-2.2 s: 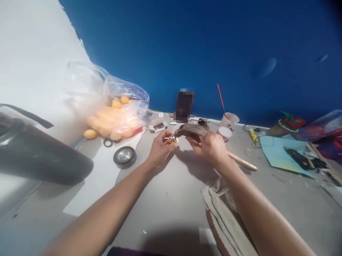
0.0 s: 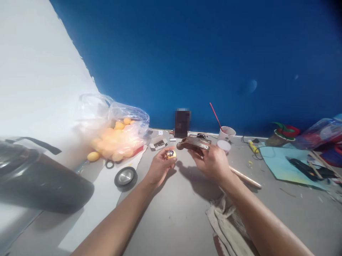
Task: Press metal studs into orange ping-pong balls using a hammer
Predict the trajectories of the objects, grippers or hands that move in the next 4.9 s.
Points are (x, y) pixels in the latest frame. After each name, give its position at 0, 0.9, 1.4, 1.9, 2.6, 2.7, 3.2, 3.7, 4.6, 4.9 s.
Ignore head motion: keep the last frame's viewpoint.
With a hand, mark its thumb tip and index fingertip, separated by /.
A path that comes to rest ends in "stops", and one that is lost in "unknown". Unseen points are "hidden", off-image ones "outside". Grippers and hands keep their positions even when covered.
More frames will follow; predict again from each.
claw hammer with wooden handle: (211, 156) (213, 163) (218, 167) (215, 176) stops
orange ball with metal studs: (171, 154) (166, 151) (166, 153) (167, 154) (179, 155) (180, 154) (178, 157) (164, 156) (168, 163) (171, 160)
left hand: (178, 158)/(175, 148) (172, 158)/(168, 147) (171, 153)/(169, 150) (174, 159)/(171, 150) (176, 153)/(178, 152) (177, 154)/(177, 153) (178, 156)/(177, 154) (165, 150)/(164, 153) (167, 147)/(173, 151) (170, 147)/(172, 156)
right hand: (191, 150)/(191, 147) (190, 157)/(190, 153) (188, 163)/(187, 162) (186, 163)/(185, 162) (178, 161)/(177, 151) (178, 162)/(177, 150) (180, 162)/(175, 152) (180, 162)/(176, 163) (170, 169)/(169, 158) (174, 165)/(173, 157)

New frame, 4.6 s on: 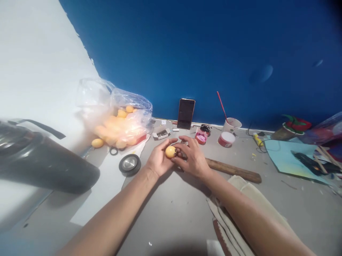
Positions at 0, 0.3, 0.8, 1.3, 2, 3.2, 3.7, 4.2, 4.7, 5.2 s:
orange ball with metal studs: (171, 152) (175, 149) (180, 147) (180, 148) (180, 147) (181, 146) (182, 149) stops
small metal stud: hidden hidden hidden hidden hidden hidden (193, 248) (193, 248) (193, 248) (182, 189)
left hand: (171, 136)/(176, 141) (173, 136)/(175, 145) (182, 146)/(179, 146) (166, 141)/(171, 141) (164, 134)/(165, 135) (171, 141)/(171, 141) (167, 151)/(168, 150) (176, 160)/(179, 163) (185, 250)/(180, 253) (195, 228)/(190, 238)
right hand: (173, 158)/(172, 147) (177, 154)/(176, 146) (180, 152)/(178, 146) (180, 153)/(180, 148) (181, 151)/(181, 147) (181, 151)/(180, 144) (182, 154)/(181, 147) stops

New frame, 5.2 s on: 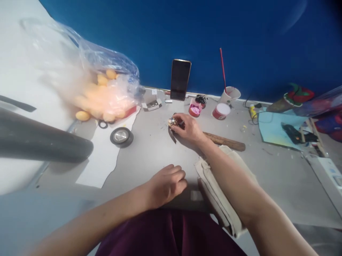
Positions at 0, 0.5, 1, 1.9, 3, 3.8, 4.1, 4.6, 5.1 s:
orange ball with metal studs: (173, 122) (172, 121) (169, 121) (169, 119) (167, 118) stops
small metal stud: (169, 160) (161, 121) hidden hidden hidden hidden hidden hidden hidden
left hand: (182, 184)/(177, 190) (164, 120)/(161, 124) (166, 117)/(165, 125) (170, 119)/(168, 121) (169, 120)/(166, 117) stops
right hand: (173, 127)/(172, 120) (173, 125)/(174, 118) (169, 127)/(171, 122) (171, 121)/(172, 124) stops

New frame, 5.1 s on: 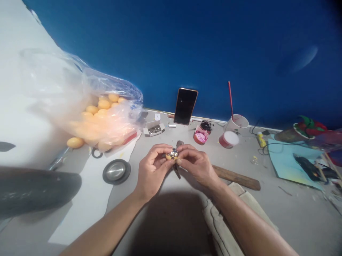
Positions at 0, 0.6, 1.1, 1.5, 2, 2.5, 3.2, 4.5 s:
right hand: (176, 160)/(178, 164) (176, 160)/(178, 164) (176, 159)/(178, 165) (178, 158)/(179, 164) (180, 159)/(181, 164) (178, 161)/(179, 166) (181, 158)/(183, 163) (175, 166)/(172, 155)

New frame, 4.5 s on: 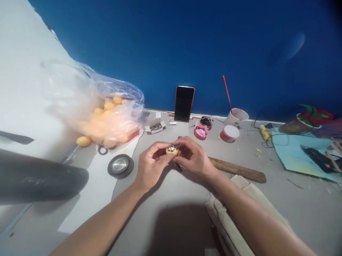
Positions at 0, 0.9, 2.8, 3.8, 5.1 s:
claw hammer with wooden handle: (219, 164) (219, 164) (206, 153) (209, 154) (221, 159)
orange ball with metal studs: (172, 151) (171, 151) (164, 146) (167, 147) (165, 145)
left hand: (175, 154)/(171, 148) (173, 153)/(172, 147) (172, 153)/(169, 141) (172, 153)/(168, 141) (169, 151)/(166, 137)
right hand: (175, 157)/(172, 147) (173, 156)/(174, 148) (183, 153)/(185, 144) (187, 150)/(189, 142) (189, 153)/(190, 152)

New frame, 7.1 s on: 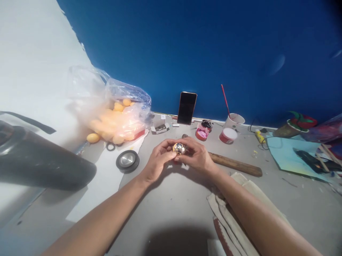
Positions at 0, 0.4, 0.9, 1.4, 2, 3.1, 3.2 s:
right hand: (173, 159)/(172, 144) (175, 158)/(170, 144) (176, 156)/(172, 145) (179, 155)/(175, 151) (180, 155)/(176, 151) (181, 155)/(178, 151) (181, 155)/(179, 152)

